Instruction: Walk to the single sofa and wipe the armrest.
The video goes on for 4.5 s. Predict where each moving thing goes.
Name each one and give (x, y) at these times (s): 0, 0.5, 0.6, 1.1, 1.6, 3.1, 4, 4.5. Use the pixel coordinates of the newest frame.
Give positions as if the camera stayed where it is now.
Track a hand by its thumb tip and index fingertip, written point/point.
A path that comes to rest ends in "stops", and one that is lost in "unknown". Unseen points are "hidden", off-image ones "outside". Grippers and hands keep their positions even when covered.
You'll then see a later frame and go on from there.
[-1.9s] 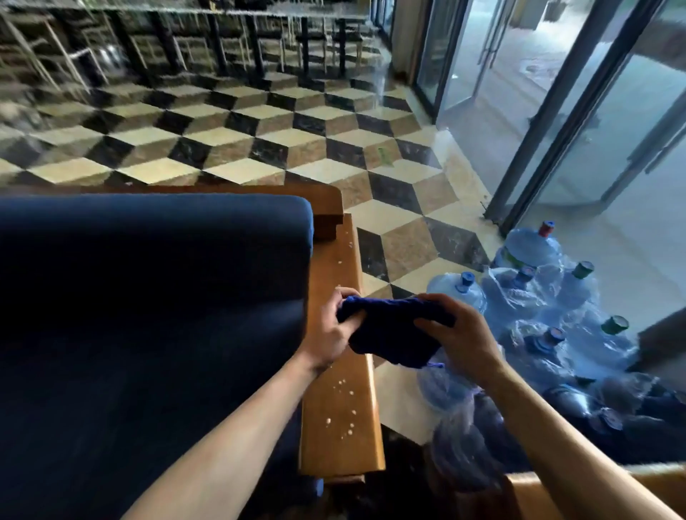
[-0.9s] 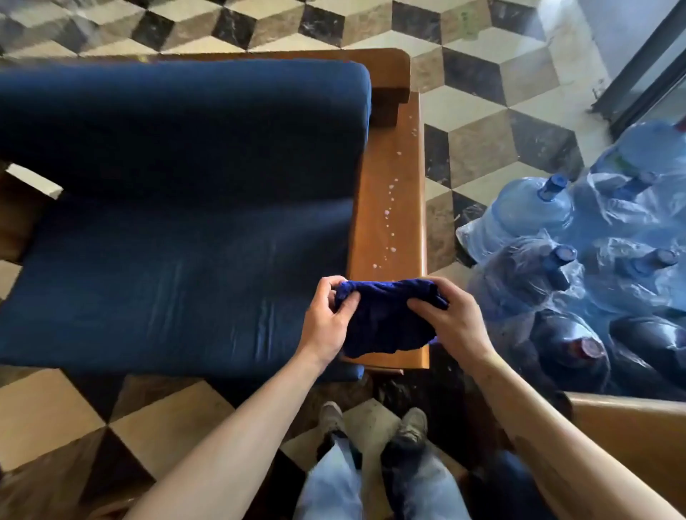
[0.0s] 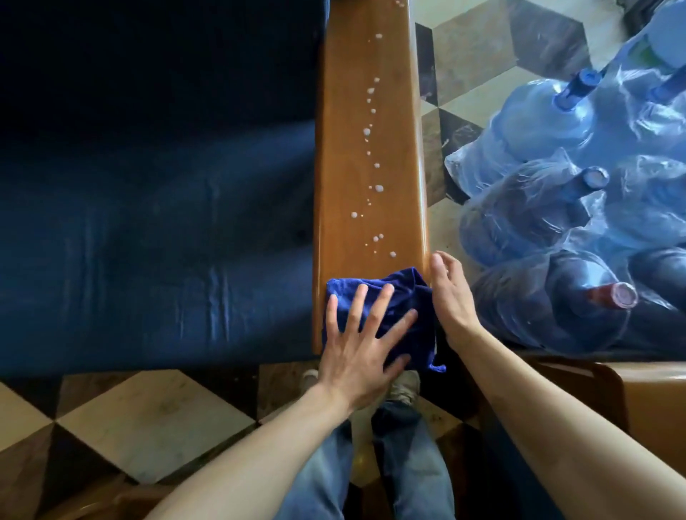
blue cloth: (386, 317) (392, 186) (385, 158) (368, 265) (405, 172) (387, 151) outside outside
left hand: (401, 353)/(404, 310) (423, 207)/(424, 174) (410, 186)/(405, 154) (396, 295)/(386, 254) (417, 220)/(428, 198) (419, 177)/(412, 143) (421, 12)/outside (414, 15)/(414, 6)
right hand: (432, 253)/(428, 251) (451, 229)/(427, 236) (429, 241)/(436, 230) (425, 257)/(442, 239) (371, 298)/(357, 287) (453, 178)/(450, 165) (377, 127)/(387, 100) (374, 127)/(382, 98)

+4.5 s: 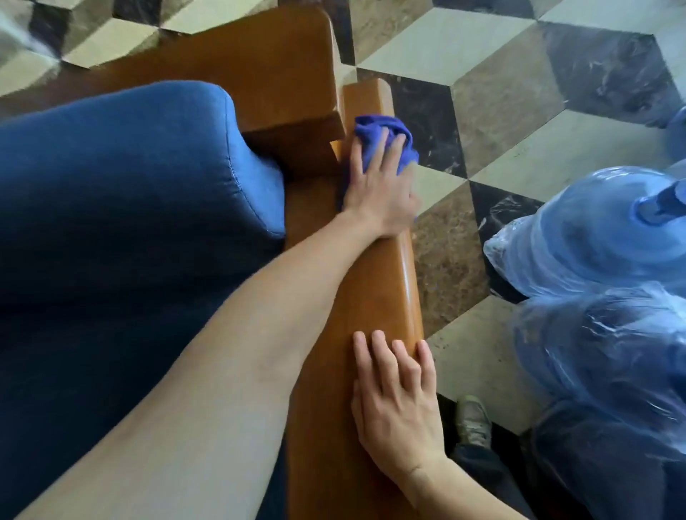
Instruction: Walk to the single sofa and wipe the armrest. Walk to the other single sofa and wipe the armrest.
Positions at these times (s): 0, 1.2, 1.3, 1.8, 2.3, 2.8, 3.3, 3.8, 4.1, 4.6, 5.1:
blue cloth: (379, 152) (431, 474) (435, 496) outside hidden hidden hidden hidden hidden hidden hidden
left hand: (405, 190)/(406, 167) outside/(457, 502) outside/(434, 491) outside unknown
right hand: (362, 386)/(369, 335) (440, 470)/(440, 424) (436, 502)/(437, 461) outside unknown

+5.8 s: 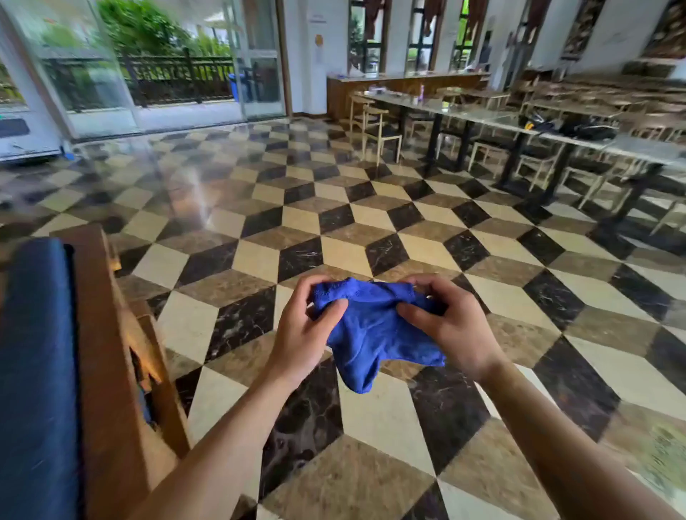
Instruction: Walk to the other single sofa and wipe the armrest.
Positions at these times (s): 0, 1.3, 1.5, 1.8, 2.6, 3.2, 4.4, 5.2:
blue cloth: (377, 327) (222, 219) (195, 207) (159, 190) (165, 149) (136, 141) (68, 125) outside
left hand: (344, 300)/(339, 281) (187, 207)/(182, 200) (164, 189)/(157, 184) (133, 176)/(124, 174) (148, 141)/(145, 139) (115, 134)/(112, 130) (50, 125)/(47, 121) outside
right hand: (399, 308)/(402, 285) (225, 201)/(218, 188) (198, 191)/(191, 180) (168, 178)/(165, 170) (170, 139)/(173, 140) (141, 138)/(140, 132) (67, 120)/(62, 115) outside

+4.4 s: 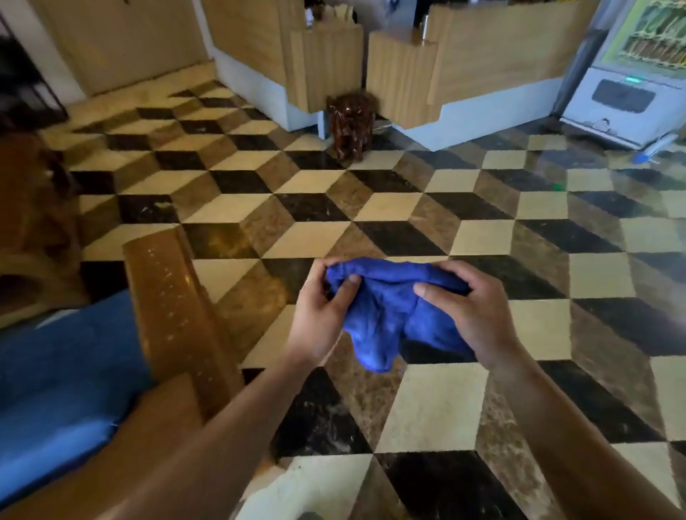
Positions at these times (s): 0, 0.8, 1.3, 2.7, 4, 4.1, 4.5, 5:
blue cloth: (392, 308) (178, 271) (162, 259) (204, 369) (189, 323) (190, 336) (185, 297) (166, 316)
left hand: (356, 276)/(355, 268) (131, 268)/(125, 266) (121, 269)/(114, 270) (219, 362)/(195, 363) (200, 328)/(200, 313) (204, 342)/(207, 327) (194, 296)/(197, 297) (184, 318)/(176, 306)
right hand: (417, 288)/(422, 273) (189, 248)/(184, 237) (160, 238)/(152, 230) (203, 349)/(191, 344) (206, 290)/(201, 302) (205, 290)/(200, 302) (202, 280)/(197, 292) (185, 268)/(194, 266)

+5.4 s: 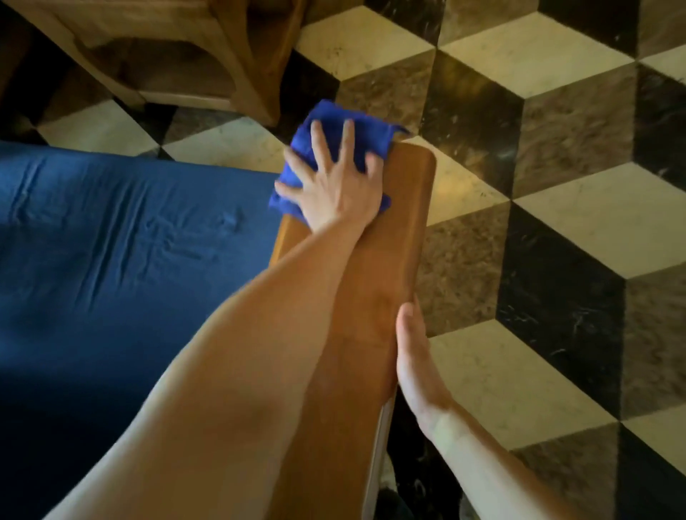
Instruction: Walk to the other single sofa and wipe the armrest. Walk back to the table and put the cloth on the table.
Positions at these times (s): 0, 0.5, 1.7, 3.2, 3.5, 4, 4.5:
blue cloth: (336, 161) (361, 337) (410, 230) outside hidden hidden hidden
left hand: (371, 155)/(350, 126) (364, 395)/(394, 355) (435, 286)/(423, 279) outside/(174, 417) unknown
right hand: (405, 304)/(405, 287) (463, 290)/(420, 291) (501, 322)/(480, 311) unknown

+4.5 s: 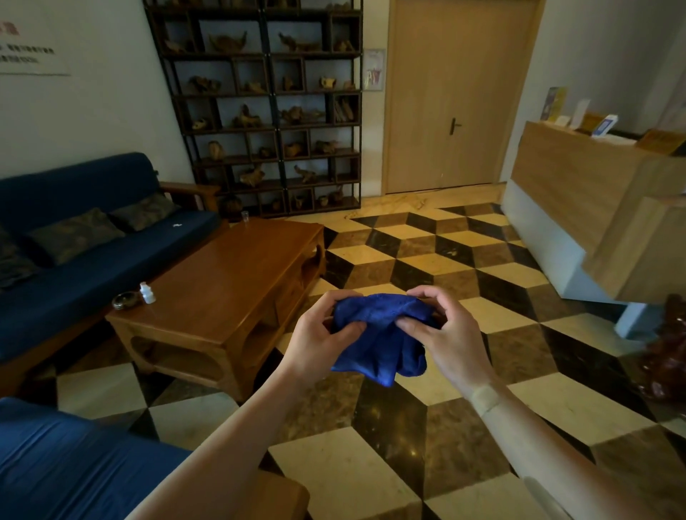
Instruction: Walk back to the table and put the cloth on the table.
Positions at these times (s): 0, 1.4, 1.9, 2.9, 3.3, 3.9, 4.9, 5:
blue cloth: (381, 336) (400, 197) (388, 179) (362, 160) (359, 150) (337, 144) (317, 138) (315, 139)
left hand: (362, 318)/(364, 293) (393, 193)/(393, 177) (383, 177)/(380, 167) (353, 157)/(355, 151) (351, 149)/(352, 142) (330, 143)/(331, 137) (310, 137)/(310, 132) (307, 138)/(308, 132)
right hand: (400, 318)/(408, 292) (413, 188)/(412, 180) (398, 175)/(395, 166) (370, 157)/(366, 151) (365, 148)/(362, 142) (342, 141)/(340, 136) (320, 136)/(318, 130) (317, 136)/(315, 131)

